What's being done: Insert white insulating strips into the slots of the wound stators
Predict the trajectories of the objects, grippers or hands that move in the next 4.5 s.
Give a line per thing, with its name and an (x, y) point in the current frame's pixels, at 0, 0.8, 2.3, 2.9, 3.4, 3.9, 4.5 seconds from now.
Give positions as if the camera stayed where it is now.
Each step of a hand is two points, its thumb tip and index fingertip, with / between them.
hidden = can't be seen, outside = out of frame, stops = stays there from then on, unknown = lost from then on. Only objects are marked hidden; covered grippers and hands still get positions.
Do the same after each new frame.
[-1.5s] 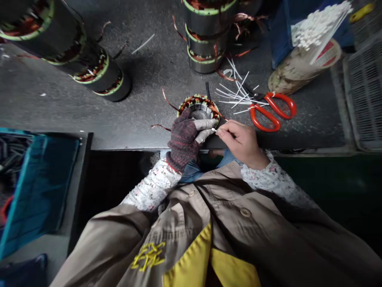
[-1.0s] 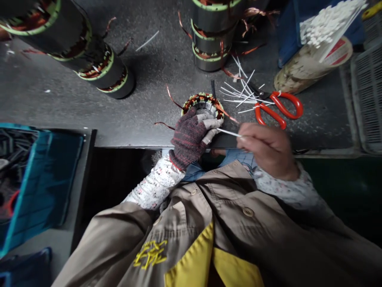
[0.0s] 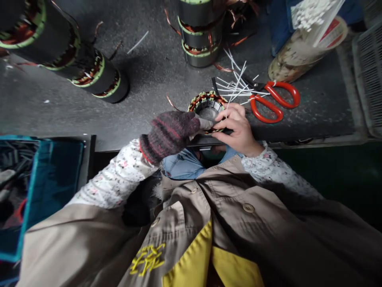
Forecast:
copper-wound stator: (207, 112) (204, 112) (204, 106) (204, 108) (210, 108) (216, 106) (216, 105)
white plastic strip: hidden hidden (223, 121) (225, 125) (239, 106) (240, 61) (228, 59)
right hand: (210, 132)/(211, 130) (307, 39)/(314, 39) (227, 121)/(224, 130) (227, 124)/(233, 138) (251, 90)/(249, 114) (228, 128)/(219, 123) (314, 27)/(317, 35)

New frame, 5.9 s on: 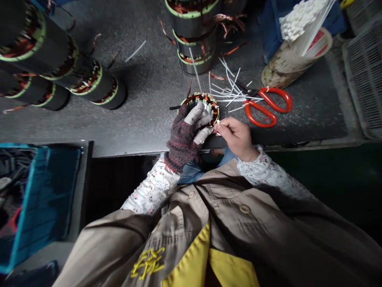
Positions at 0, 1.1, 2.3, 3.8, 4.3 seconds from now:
copper-wound stator: (199, 113) (199, 112) (205, 116) (200, 118) (166, 99)
red-handled scissors: (260, 100) (260, 100) (260, 100) (237, 135) (253, 109)
white plastic strip: (196, 70) (196, 70) (207, 70) hidden hidden
white plastic strip: (217, 124) (217, 130) (230, 127) (216, 133) hidden
left hand: (206, 126)/(206, 102) (212, 128)/(212, 124) (216, 137)/(208, 129) (208, 140)/(204, 129) (179, 111)/(175, 98)

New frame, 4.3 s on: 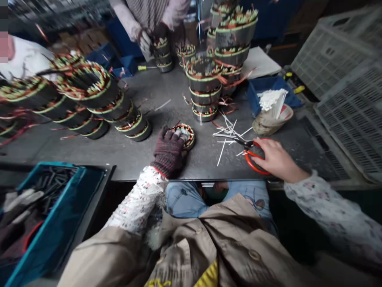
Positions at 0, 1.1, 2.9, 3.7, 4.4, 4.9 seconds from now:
copper-wound stator: (182, 137) (169, 128) stops
copper-wound stator: (204, 75) (202, 149) (204, 152) stops
left hand: (192, 146)/(190, 138) (217, 162)/(210, 153) (213, 164)/(206, 144) (214, 165)/(215, 161) (213, 164)/(214, 155) (214, 164)/(216, 162)
right hand: (251, 156)/(250, 142) (264, 140)/(262, 139) (217, 167)/(217, 171) (213, 164)/(222, 170) (218, 163)/(221, 170) (216, 164)/(217, 167)

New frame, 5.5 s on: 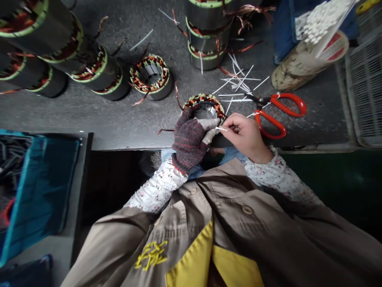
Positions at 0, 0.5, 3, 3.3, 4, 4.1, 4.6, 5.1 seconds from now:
copper-wound stator: (203, 114) (201, 115) hidden hidden (211, 112) (213, 110) (205, 116) (205, 115)
white plastic strip: (222, 129) (218, 132) (267, 81) (272, 97) (265, 104) (268, 101) (253, 72) (251, 75)
white plastic strip: hidden hidden hidden hidden hidden hidden (347, 54) (233, 143)
left hand: (218, 129)/(218, 124) (217, 130)/(220, 125) (238, 104)/(231, 103) (228, 120)/(230, 114) (204, 135)/(209, 128) (210, 136)/(210, 128) (214, 136)/(214, 133) (219, 134)/(221, 110)
right hand: (219, 128)/(224, 134) (222, 132)/(230, 145) unknown

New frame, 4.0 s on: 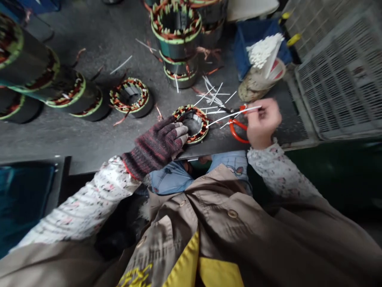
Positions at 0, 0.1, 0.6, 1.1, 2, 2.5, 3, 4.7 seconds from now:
copper-wound stator: (190, 124) (192, 123) (185, 129) (185, 128) (184, 129) (184, 129) (183, 129) (192, 130)
white plastic strip: (234, 115) (236, 112) (219, 91) (218, 93) (216, 91) (216, 91) (213, 89) (217, 85)
white plastic strip: hidden hidden (283, 76) (213, 151) (203, 140) (201, 141) (205, 147) (220, 117)
left hand: (187, 146)/(191, 139) (192, 146)/(191, 139) (196, 146)/(195, 143) (200, 144)/(197, 123) (197, 140)/(196, 123) (198, 141)/(200, 135) (198, 139)/(200, 134) (186, 147)/(189, 142)
right hand: (250, 105)/(249, 110) (265, 79)/(268, 82) (276, 80)/(273, 79) (225, 163)/(222, 167) (204, 143)/(205, 149) (200, 139)/(205, 144) (218, 141)/(223, 150) (199, 146)/(193, 143)

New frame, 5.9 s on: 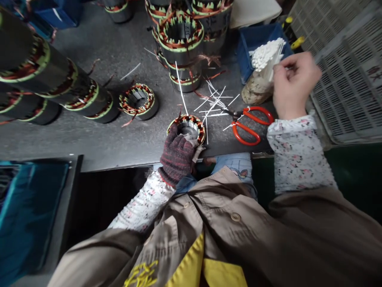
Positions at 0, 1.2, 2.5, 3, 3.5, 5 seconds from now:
red-handled scissors: (244, 120) (244, 120) (244, 120) (244, 120) (244, 120) (220, 150)
white plastic strip: (181, 88) (179, 90) (177, 88) (183, 89) (189, 91) hidden
white plastic strip: hidden (205, 146) (199, 147) (210, 152) (221, 143) (204, 146)
left hand: (201, 147)/(198, 144) (194, 146)/(186, 124) (197, 147)/(200, 142) (194, 141)/(198, 126) (199, 152)/(197, 132) (193, 157)/(191, 144)
right hand: (272, 67)/(275, 69) (206, 149)/(206, 154) (201, 149)/(210, 160) (224, 151)/(229, 166) (215, 143)/(223, 142) (222, 148)/(215, 138)

